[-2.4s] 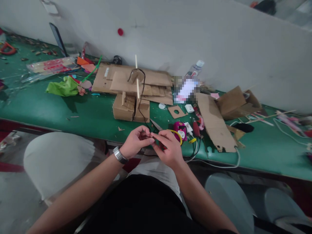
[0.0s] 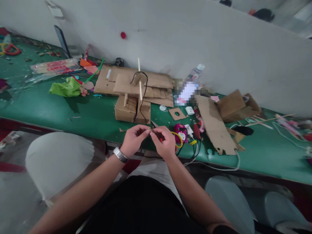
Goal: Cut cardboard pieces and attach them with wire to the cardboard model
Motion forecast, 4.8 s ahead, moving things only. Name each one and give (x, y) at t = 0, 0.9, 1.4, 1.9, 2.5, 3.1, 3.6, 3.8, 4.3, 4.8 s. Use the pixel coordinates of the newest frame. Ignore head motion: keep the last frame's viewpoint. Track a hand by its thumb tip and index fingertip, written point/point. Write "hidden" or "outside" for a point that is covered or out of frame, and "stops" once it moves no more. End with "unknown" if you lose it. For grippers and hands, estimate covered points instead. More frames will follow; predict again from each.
left hand: (151, 131)/(150, 130) (152, 131)/(152, 136) (153, 133)/(153, 132) (152, 131)/(153, 132) (153, 132)/(153, 134) (153, 132)/(152, 133) (153, 132)/(152, 132) (151, 131)/(151, 132) (155, 135)/(153, 136) (156, 137)/(154, 138)
right hand: (152, 132)/(152, 133) (151, 134)/(153, 132) (151, 134)/(152, 132) (152, 133)/(151, 129) (154, 135)/(151, 130) (152, 135)/(151, 131) (153, 135)/(153, 131) (153, 136)/(152, 133) (152, 139)/(153, 141) (152, 138)/(152, 134)

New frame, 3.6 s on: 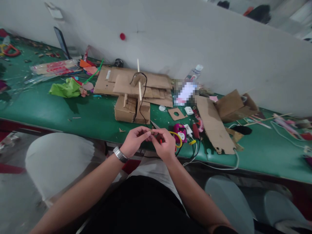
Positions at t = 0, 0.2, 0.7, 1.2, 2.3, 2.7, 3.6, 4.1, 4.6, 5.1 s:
left hand: (152, 132)/(151, 132) (151, 131)/(150, 132) (155, 135)/(152, 136) (156, 136)/(154, 138) (155, 136)/(153, 139) (155, 137)/(152, 138) (149, 131)/(148, 127) (145, 129)/(144, 124) (144, 124)/(143, 125) (138, 127)/(140, 126)
right hand: (152, 135)/(152, 131) (152, 136)/(152, 133) (152, 139)/(152, 141) (151, 137)/(151, 134) (151, 138)/(152, 134) (151, 139)/(150, 134) (154, 129)/(154, 126) (149, 123)/(145, 120) (145, 125)/(141, 120) (145, 126)/(141, 124)

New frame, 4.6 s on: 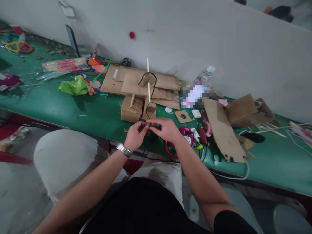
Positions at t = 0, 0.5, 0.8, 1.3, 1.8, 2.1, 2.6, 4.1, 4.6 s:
left hand: (150, 126)/(149, 126) (143, 128)/(145, 127) (140, 131)/(141, 131) (137, 131)/(138, 132) (140, 131)/(140, 132) (141, 132)/(142, 133) (142, 132)/(143, 131) (139, 131)/(139, 132) (144, 130)/(141, 131)
right hand: (151, 126)/(146, 121) (150, 127)/(147, 125) (149, 130)/(146, 126) (144, 133)/(145, 126) (148, 131)/(148, 132) (147, 133)/(147, 133) (156, 123)/(158, 126) (160, 125)/(160, 126) (162, 122)/(161, 124)

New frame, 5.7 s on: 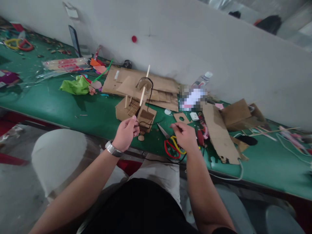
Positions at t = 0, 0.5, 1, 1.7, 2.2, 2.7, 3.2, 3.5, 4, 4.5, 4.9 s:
black wire: (148, 109) (148, 109) (148, 109) (149, 110) (148, 112) (148, 109) (153, 118) (163, 104) (149, 105) stops
left hand: (139, 114)/(136, 125) (154, 130)/(151, 137) (153, 132)/(149, 139) (148, 124)/(145, 131) (146, 123)/(147, 127) (142, 123)/(149, 118) (145, 126)/(150, 124) (145, 129)/(147, 130) (142, 131)/(144, 133) stops
right hand: (172, 125)/(170, 128) (154, 136)/(150, 134) (151, 137)/(151, 137) (158, 135)/(158, 138) (156, 155)/(154, 157) (157, 123)/(156, 122) (214, 101)/(208, 99) (199, 99)/(188, 101) (151, 117)/(149, 117) (149, 121)/(144, 118) (149, 123)/(143, 121)

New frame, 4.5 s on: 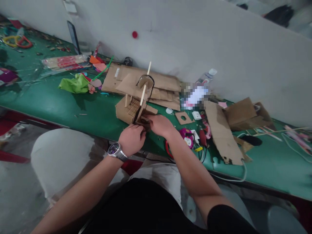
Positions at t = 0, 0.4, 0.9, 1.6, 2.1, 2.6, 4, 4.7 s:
black wire: (148, 103) (148, 103) (148, 103) (148, 103) (148, 104) (146, 109) stops
right hand: (150, 121)/(145, 117) (150, 122)/(144, 120) (151, 121)/(146, 117) (150, 118)/(151, 119) (147, 119)/(148, 120) (163, 112)/(163, 113) (173, 109)/(174, 120) (159, 128)/(158, 128)

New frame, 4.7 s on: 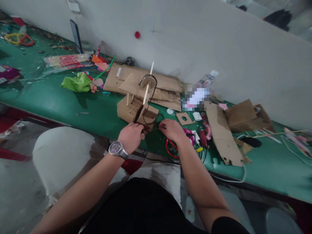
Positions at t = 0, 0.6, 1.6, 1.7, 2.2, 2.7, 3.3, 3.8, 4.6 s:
left hand: (142, 134)/(143, 131) (142, 133)/(140, 136) (141, 130)/(140, 131) stops
right hand: (160, 128)/(159, 128) (152, 122)/(153, 123) (148, 121)/(149, 120) (150, 120)/(149, 119) (151, 130)/(142, 124) (150, 129)/(143, 125) (146, 131)/(143, 120) (145, 131)/(145, 121) (143, 132)/(141, 127)

